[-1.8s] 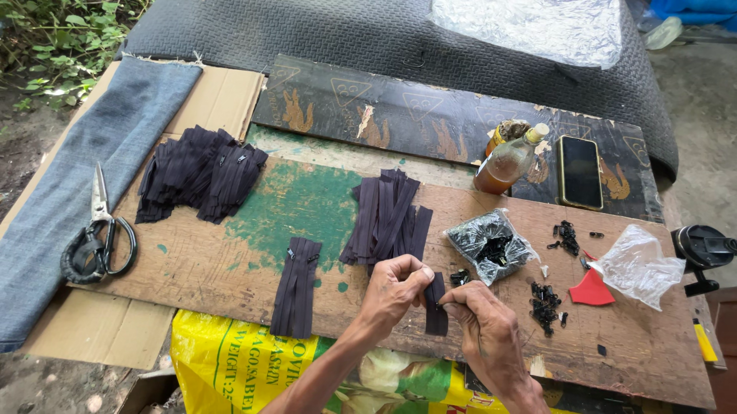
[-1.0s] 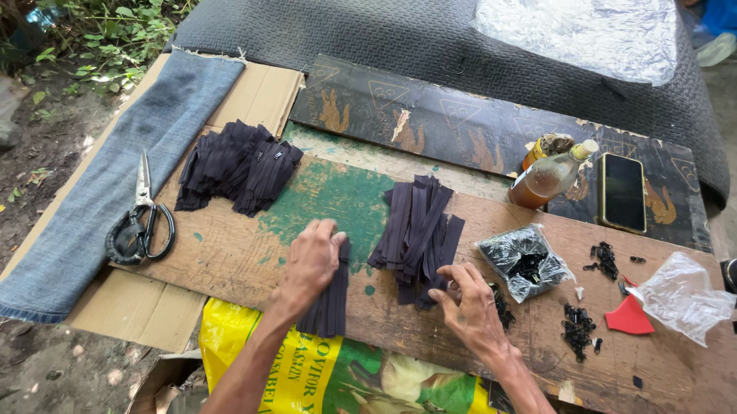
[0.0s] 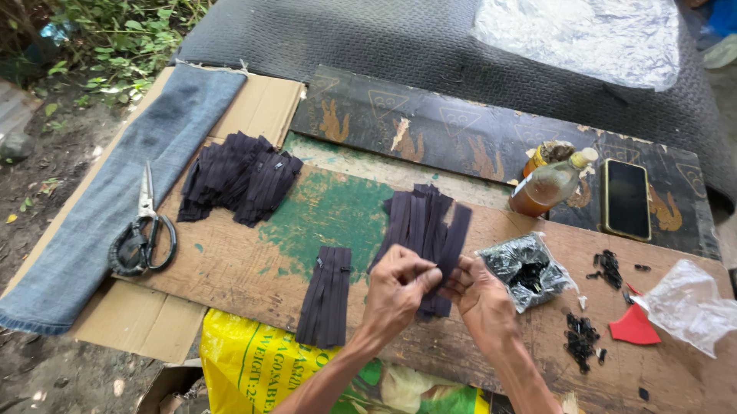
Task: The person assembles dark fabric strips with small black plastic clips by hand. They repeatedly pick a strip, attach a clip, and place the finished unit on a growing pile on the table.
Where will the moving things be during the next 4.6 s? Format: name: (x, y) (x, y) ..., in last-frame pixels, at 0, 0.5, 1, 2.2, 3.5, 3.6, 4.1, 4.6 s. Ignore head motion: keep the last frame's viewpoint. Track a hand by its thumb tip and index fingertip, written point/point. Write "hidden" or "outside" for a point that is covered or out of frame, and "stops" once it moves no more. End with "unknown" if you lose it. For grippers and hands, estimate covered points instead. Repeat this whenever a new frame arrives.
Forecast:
dark zipper strip: (453, 246) (467, 344) (480, 338) (449, 329) (460, 333) (459, 333) (468, 342) (478, 349)
left hand: (437, 272)/(434, 270) (474, 311)/(477, 304) (484, 320)/(486, 308) (457, 311)/(457, 308) (467, 312)/(465, 318) (468, 312)/(467, 317) (475, 318)/(476, 320) (486, 327)/(490, 327)
right hand: (478, 259)/(453, 260) (462, 343)/(455, 326) (494, 322)/(491, 312) (526, 320)/(521, 315) (496, 304)/(489, 301) (498, 307)/(493, 302) (502, 322)/(490, 313) (511, 321)/(505, 308)

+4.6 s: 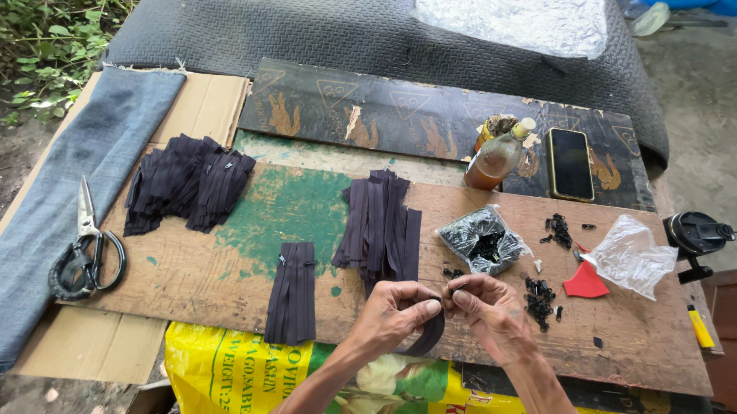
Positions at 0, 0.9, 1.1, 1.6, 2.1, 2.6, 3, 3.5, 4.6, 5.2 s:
small black zipper slider: (447, 296) (441, 306) (440, 305) (433, 283) (430, 296) (433, 302) (435, 305) (438, 310) (440, 317) (443, 316)
left hand: (437, 305)/(442, 306) (435, 309)/(439, 315) (436, 308)/(439, 313) (426, 289)/(431, 297) (426, 300)/(428, 308) (429, 311)/(431, 316) (433, 310)/(432, 314) (432, 304)/(435, 308) stops
right hand: (462, 298)/(455, 286) (450, 310)/(445, 301) (448, 308)/(444, 301) (452, 294)/(444, 272) (446, 315)/(445, 278) (445, 324)/(443, 283) (447, 328)/(439, 314) (445, 318)/(443, 298) (451, 314)/(446, 297) (452, 312)/(447, 299)

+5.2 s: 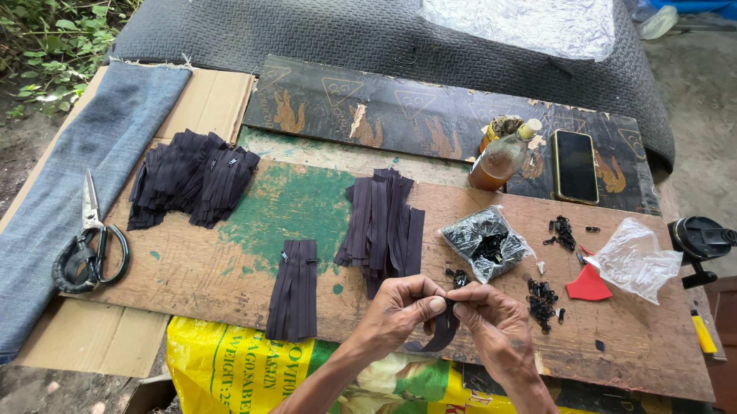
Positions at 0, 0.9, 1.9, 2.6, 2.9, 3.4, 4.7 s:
dark zipper strip: (444, 327) (441, 326) (430, 316) (417, 325) (367, 314) (276, 299) (286, 285)
dark zipper strip: hidden hidden hidden hidden hidden (413, 259) (454, 319)
small black zipper slider: (449, 316) (447, 317) (434, 303) (423, 305) hidden hidden hidden
left hand: (442, 302)/(445, 305) (441, 300)/(445, 304) (431, 285)/(430, 295) (418, 274)/(418, 285) (370, 276)/(371, 284) (293, 243)/(278, 226) (421, 256)/(396, 216)
right hand: (459, 312)/(454, 299) (454, 309)/(454, 303) (444, 311)/(441, 296) (437, 303)/(426, 301) (419, 285)/(412, 276) (418, 242)/(415, 214) (459, 302)/(458, 286)

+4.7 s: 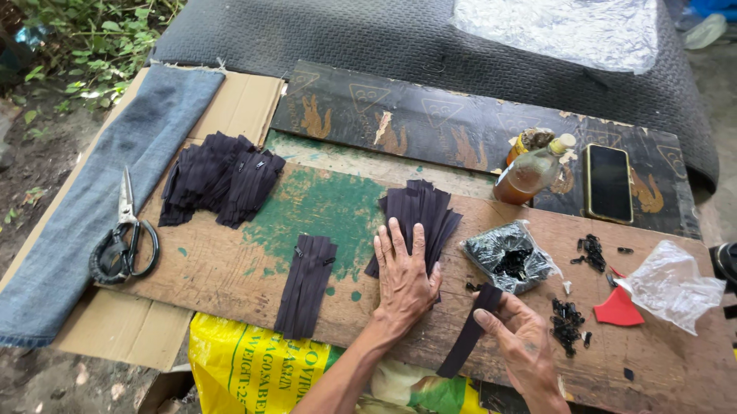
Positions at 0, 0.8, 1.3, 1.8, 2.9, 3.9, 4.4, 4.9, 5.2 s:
dark zipper strip: (471, 331) (480, 362) (453, 346) (455, 344) (423, 331) (430, 342) (432, 334) (442, 350) (444, 356)
small black zipper slider: hidden hidden hidden hidden hidden hidden (462, 299) (473, 307) (463, 317)
left hand: (439, 265)/(415, 223) (465, 332)/(469, 330) (460, 329)/(450, 332) (459, 321)/(460, 315) (430, 306)/(431, 306) (438, 314)/(433, 322) (437, 310)/(434, 319) (452, 317)/(456, 321) (455, 323)/(459, 328)
right hand: (477, 314)/(476, 297) (479, 340)/(462, 318) (471, 323)/(462, 312) (470, 324)/(465, 316) (506, 305)/(501, 297) (474, 280)/(468, 279) (473, 305)/(463, 302) (486, 312)/(480, 302) (477, 318)/(471, 309)

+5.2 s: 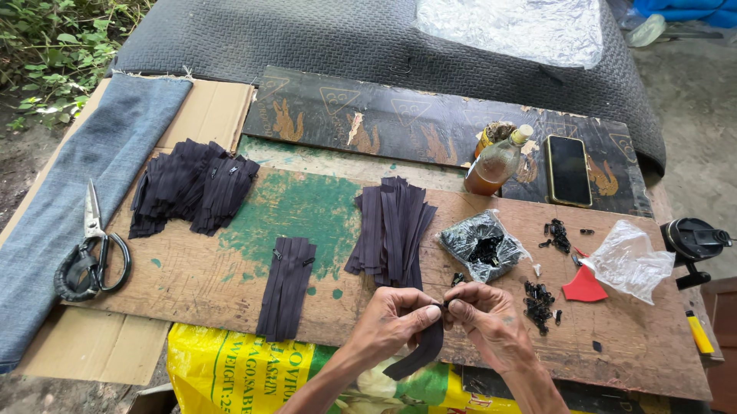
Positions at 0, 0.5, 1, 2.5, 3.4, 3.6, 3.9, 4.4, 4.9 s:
dark zipper strip: (427, 345) (426, 344) (428, 342) (430, 326) (432, 328) (432, 330) (434, 330) (430, 337) (429, 337)
small black zipper slider: (444, 306) (444, 305) (442, 304) (435, 307) (435, 306) (435, 308) (436, 312) (439, 318) (438, 319)
right hand: (457, 307)/(451, 298) (455, 307)/(450, 298) (450, 309)/(446, 299) (444, 323)/(445, 286) (445, 324)/(444, 286) (444, 324)/(444, 286) (448, 326)/(440, 315) (448, 319)/(446, 297) (449, 319)/(444, 299)

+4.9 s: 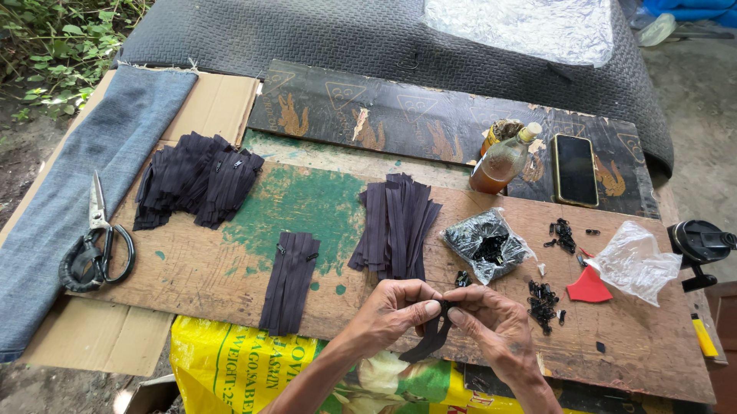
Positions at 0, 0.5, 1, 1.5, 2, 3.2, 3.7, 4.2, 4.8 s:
dark zipper strip: (434, 335) (441, 337) (446, 334) (446, 335) (445, 334) (427, 322) (319, 295) (295, 287) (295, 287)
small black zipper slider: (443, 317) (448, 322) (452, 320) (451, 320) (451, 321) (433, 307) (361, 281) (304, 259) (304, 259)
left hand: (438, 304)/(444, 307) (442, 306)/(445, 306) (445, 307)/(448, 306) (445, 305)/(449, 307) (445, 306)/(447, 309) (427, 276)/(427, 287) (322, 250)/(324, 258) (371, 253)/(370, 257) (386, 254)/(382, 258)
right hand: (453, 317)/(449, 297) (457, 315)/(453, 302) (460, 312)/(469, 293) (458, 312)/(459, 305) (458, 312)/(458, 307) (440, 306)/(436, 301) (430, 299)/(426, 290) (406, 277)/(412, 278) (399, 257)/(406, 261)

